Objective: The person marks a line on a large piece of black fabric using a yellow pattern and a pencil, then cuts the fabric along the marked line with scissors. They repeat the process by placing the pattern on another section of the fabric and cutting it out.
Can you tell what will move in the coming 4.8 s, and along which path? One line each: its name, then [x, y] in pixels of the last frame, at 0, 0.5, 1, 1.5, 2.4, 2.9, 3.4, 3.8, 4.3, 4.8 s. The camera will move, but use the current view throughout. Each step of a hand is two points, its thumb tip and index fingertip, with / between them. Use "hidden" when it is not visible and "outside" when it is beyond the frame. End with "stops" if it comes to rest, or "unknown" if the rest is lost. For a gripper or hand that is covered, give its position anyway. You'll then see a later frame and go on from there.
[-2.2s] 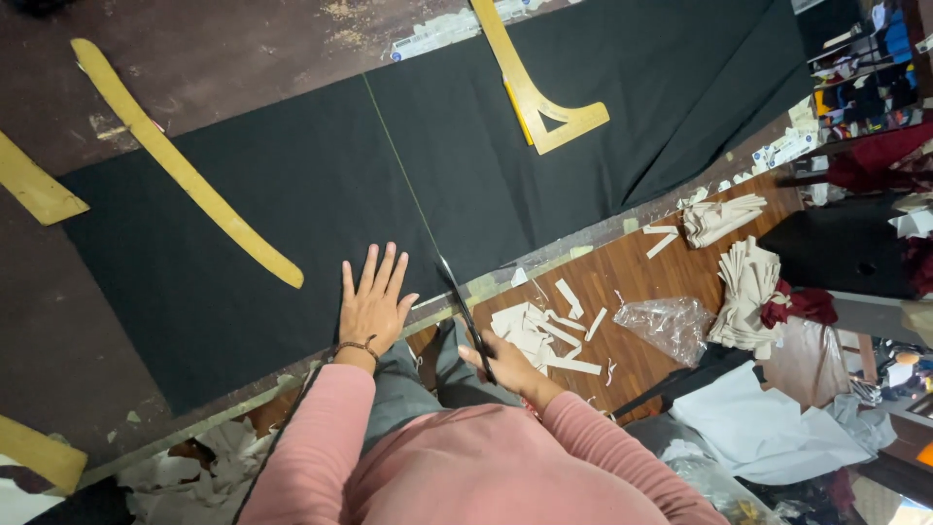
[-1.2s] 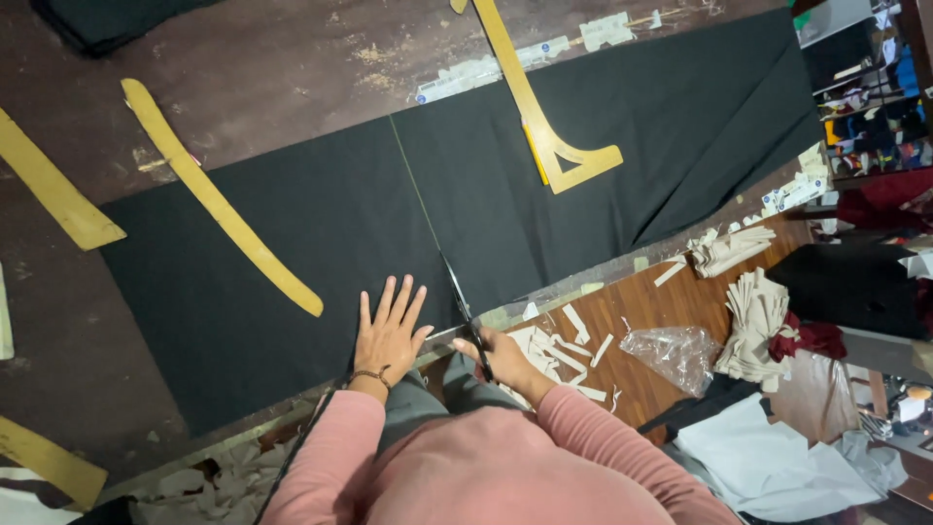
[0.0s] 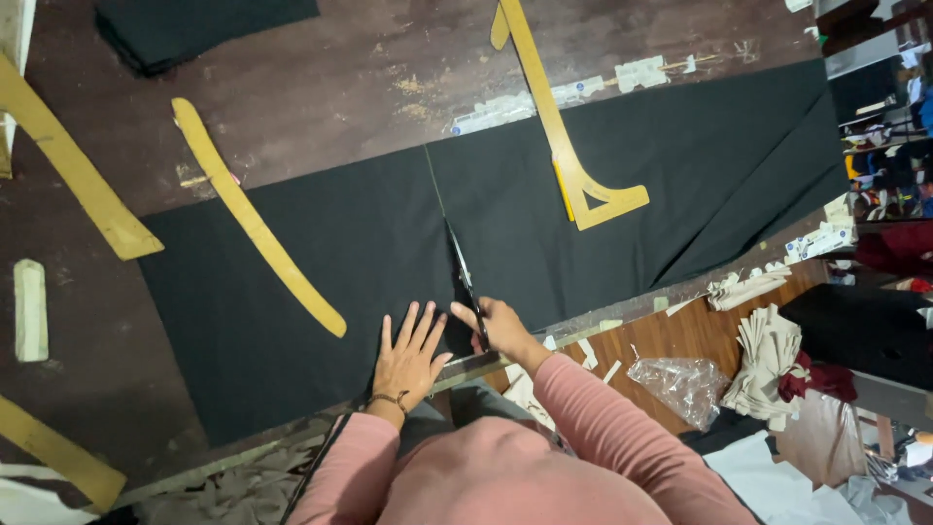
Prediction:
black-handled tailor scissors: [468, 283] [456, 252] [449, 225] [447, 208] [501, 215] [537, 230] [549, 239] [530, 231] stops
narrow curved yellow pattern strip: [251, 222] [251, 222] [251, 222] [251, 222] outside outside stops
stack of small black fabric pieces: [201, 26] [201, 26] [201, 26] [201, 26] [201, 26] [201, 26] [201, 26] [191, 4] outside outside
left hand: [451, 357]/[445, 319] [449, 357]/[445, 318] [449, 358]/[445, 319] [426, 333]/[415, 307] [22, 360]/[11, 350] outside outside [163, 75]/[141, 76] [187, 75]/[173, 59] [182, 79]/[178, 68]
right hand: [450, 307]/[468, 326] [435, 270]/[453, 294] [428, 239]/[447, 265] [429, 223]/[449, 245] [479, 259]/[506, 272] [502, 268]/[544, 254] [517, 268]/[552, 250] [270, 132]/[271, 120] [209, 68]/[222, 70] [206, 60]/[210, 68]

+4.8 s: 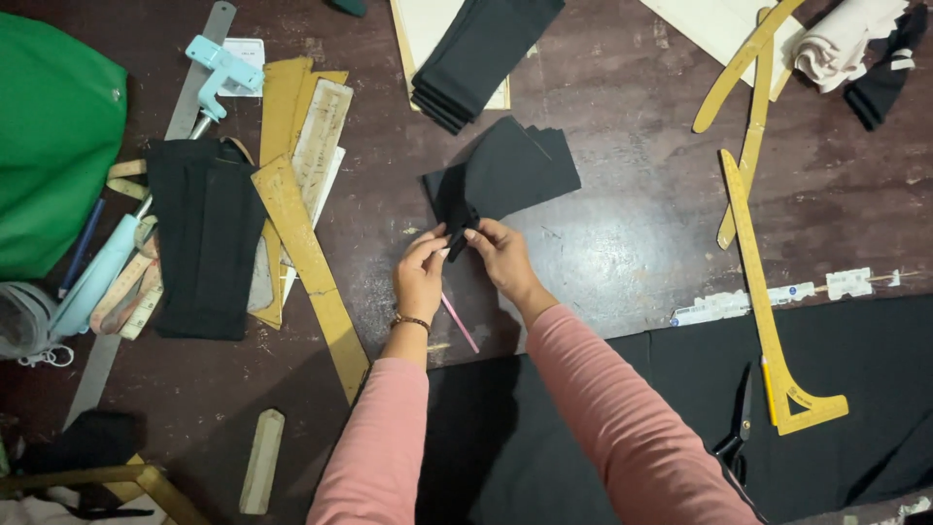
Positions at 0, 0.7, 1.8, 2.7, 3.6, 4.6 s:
black-handled tailor scissors: [741, 430] [741, 430] [750, 428] [798, 415] [798, 415] [838, 484]
wide yellow collar pattern: [316, 280] [316, 280] [357, 337] [298, 402] [298, 402] hidden
pink pencil: [459, 322] [459, 322] [459, 322] [524, 275] [737, 394] [737, 394]
stack of small black fabric pieces: [500, 175] [500, 174] [471, 270] stops
left hand: [447, 248]/[449, 240] [442, 240]/[432, 228] [418, 459]/[409, 423] outside outside outside
right hand: [466, 228]/[464, 233] [462, 229]/[465, 227] [740, 437]/[739, 412] [547, 319]/[546, 308] outside [834, 499]/[811, 481]

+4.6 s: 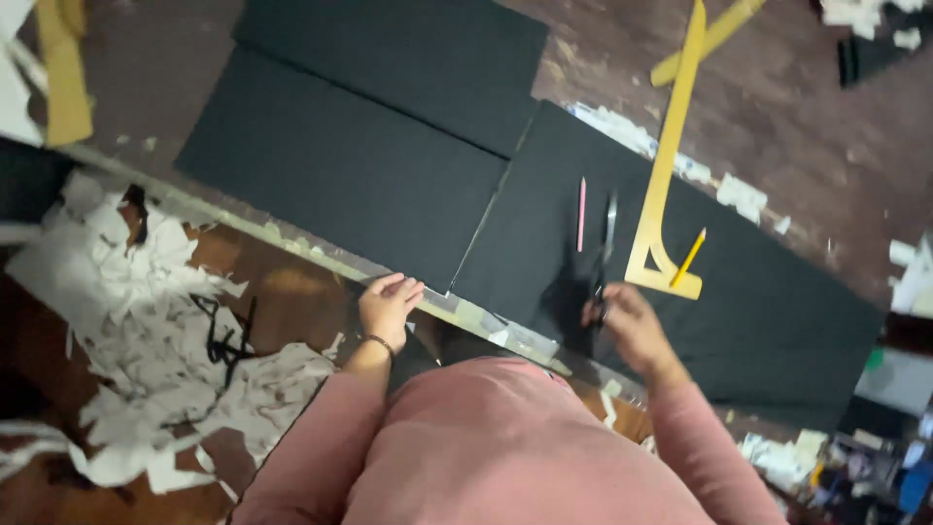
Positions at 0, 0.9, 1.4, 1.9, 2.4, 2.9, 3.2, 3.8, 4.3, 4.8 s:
black-handled tailor scissors: [604, 270] [491, 309] [491, 304] [500, 314] [489, 306] [486, 306] [477, 300] [434, 283] [414, 279] [371, 259]
large black fabric panel: [372, 117] [390, 137] [383, 143] [386, 147] [385, 145] [384, 145] [383, 142] [373, 120] stops
left hand: [415, 276]/[404, 272] [435, 280]/[415, 290] [415, 285]/[415, 284] [422, 284]/[412, 283] [437, 280]/[413, 285] [438, 283]/[416, 287] [438, 283]/[417, 288] [435, 290]/[415, 292] stops
right hand: [595, 301]/[589, 294] [507, 331]/[518, 330] [511, 319]/[519, 321] [524, 333]/[533, 332] [502, 326]/[518, 324] [501, 333]/[518, 329] [486, 326]/[504, 321] [454, 308]/[477, 306] [431, 299]/[455, 297] [400, 283]/[425, 283]

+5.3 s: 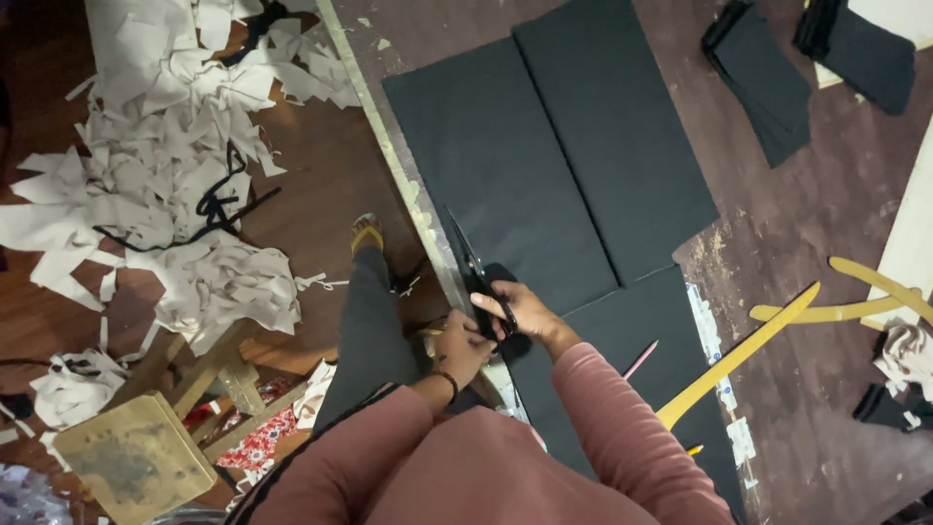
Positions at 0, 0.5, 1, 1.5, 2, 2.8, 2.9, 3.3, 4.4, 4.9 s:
black-handled tailor scissors: [478, 271] [467, 238] [452, 204] [440, 171] [427, 143] [615, 362] [624, 379] stops
large black fabric panel: [551, 168] [553, 165] [555, 165] [553, 168] [558, 166] [562, 160] [562, 160] [567, 159] [587, 141] [701, 74]
left hand: [493, 343]/[474, 329] [494, 345]/[473, 330] [488, 347]/[474, 332] [484, 347]/[470, 334] [485, 343]/[471, 332] [238, 218]/[220, 202] [337, 193]/[345, 181] [394, 126]/[423, 127] [415, 79]/[417, 81] outside
right hand: [471, 297]/[490, 312] [457, 262]/[476, 280] [441, 230]/[469, 245] [429, 196]/[443, 216] [414, 160]/[436, 184] [582, 380]/[606, 399] [585, 400]/[614, 413] [590, 223]/[608, 218] [481, 320]/[501, 319] [789, 255]/[794, 260]

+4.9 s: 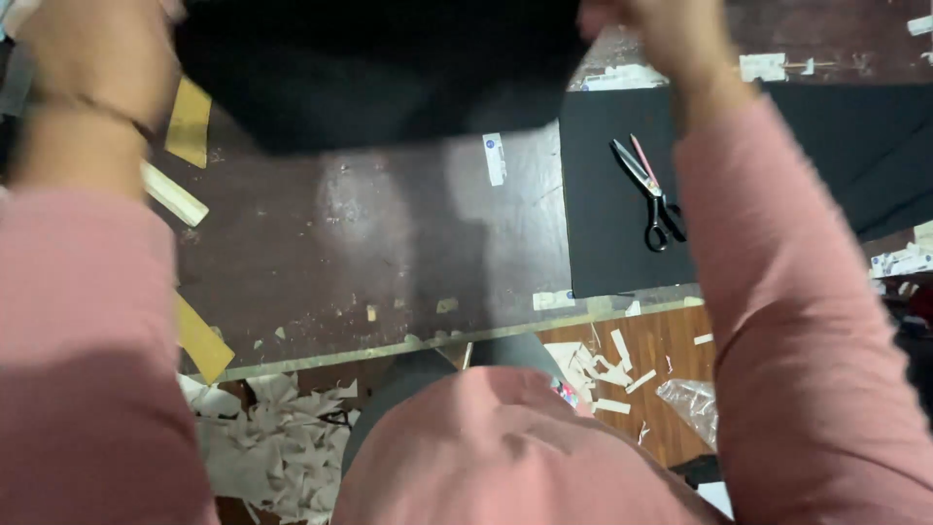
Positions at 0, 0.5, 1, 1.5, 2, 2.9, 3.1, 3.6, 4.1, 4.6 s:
wide yellow collar pattern: [189, 124] [189, 124] [189, 124] [189, 124] [189, 124] [189, 124] [189, 124] [189, 124] [189, 124] [202, 33]
large black fabric panel: [386, 66] [368, 65] [397, 176] [391, 171] [390, 167] [393, 145] [396, 143] [364, 115] [391, 135] [391, 135]
left hand: [188, 45]/[181, 38] [56, 197]/[81, 151] [312, 339]/[319, 323] [283, 306]/[273, 306] [276, 292]/[267, 294] [225, 304]/[205, 307] [193, 321]/[158, 330] [169, 299]/[140, 305] [332, 260]/[321, 248] [217, 140]/[180, 114]
right hand: [600, 28]/[606, 28] [788, 103]/[762, 93] [552, 289]/[547, 285] [544, 259]/[552, 256] [538, 244]/[548, 244] [523, 257]/[534, 252] [524, 260]/[532, 252] [556, 218]/[558, 219] [604, 111]/[608, 108] [497, 193]/[489, 176]

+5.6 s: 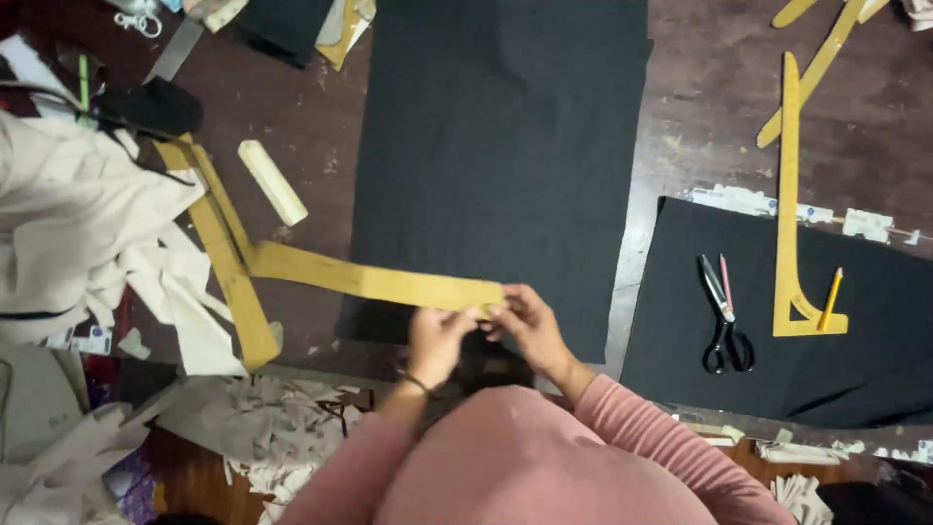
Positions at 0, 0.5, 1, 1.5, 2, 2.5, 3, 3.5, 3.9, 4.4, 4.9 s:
wide yellow collar pattern: [379, 283] [463, 319] [472, 325] [475, 316] stops
large black fabric panel: [496, 168] [496, 168] [496, 168] [487, 216] stops
left hand: [470, 311]/[463, 301] [404, 365]/[405, 338] [391, 358]/[389, 333] [358, 295]/[361, 285] [346, 295]/[345, 289] [350, 280]/[348, 272] [349, 274]/[346, 270] [354, 306]/[345, 300] stops
right hand: [494, 312]/[495, 291] [572, 343]/[577, 333] [575, 342]/[588, 337] [597, 327]/[601, 317] [602, 321]/[608, 316] [600, 311]/[607, 305] [604, 305]/[609, 301] [585, 332]/[593, 333] [584, 335]/[589, 339] stops

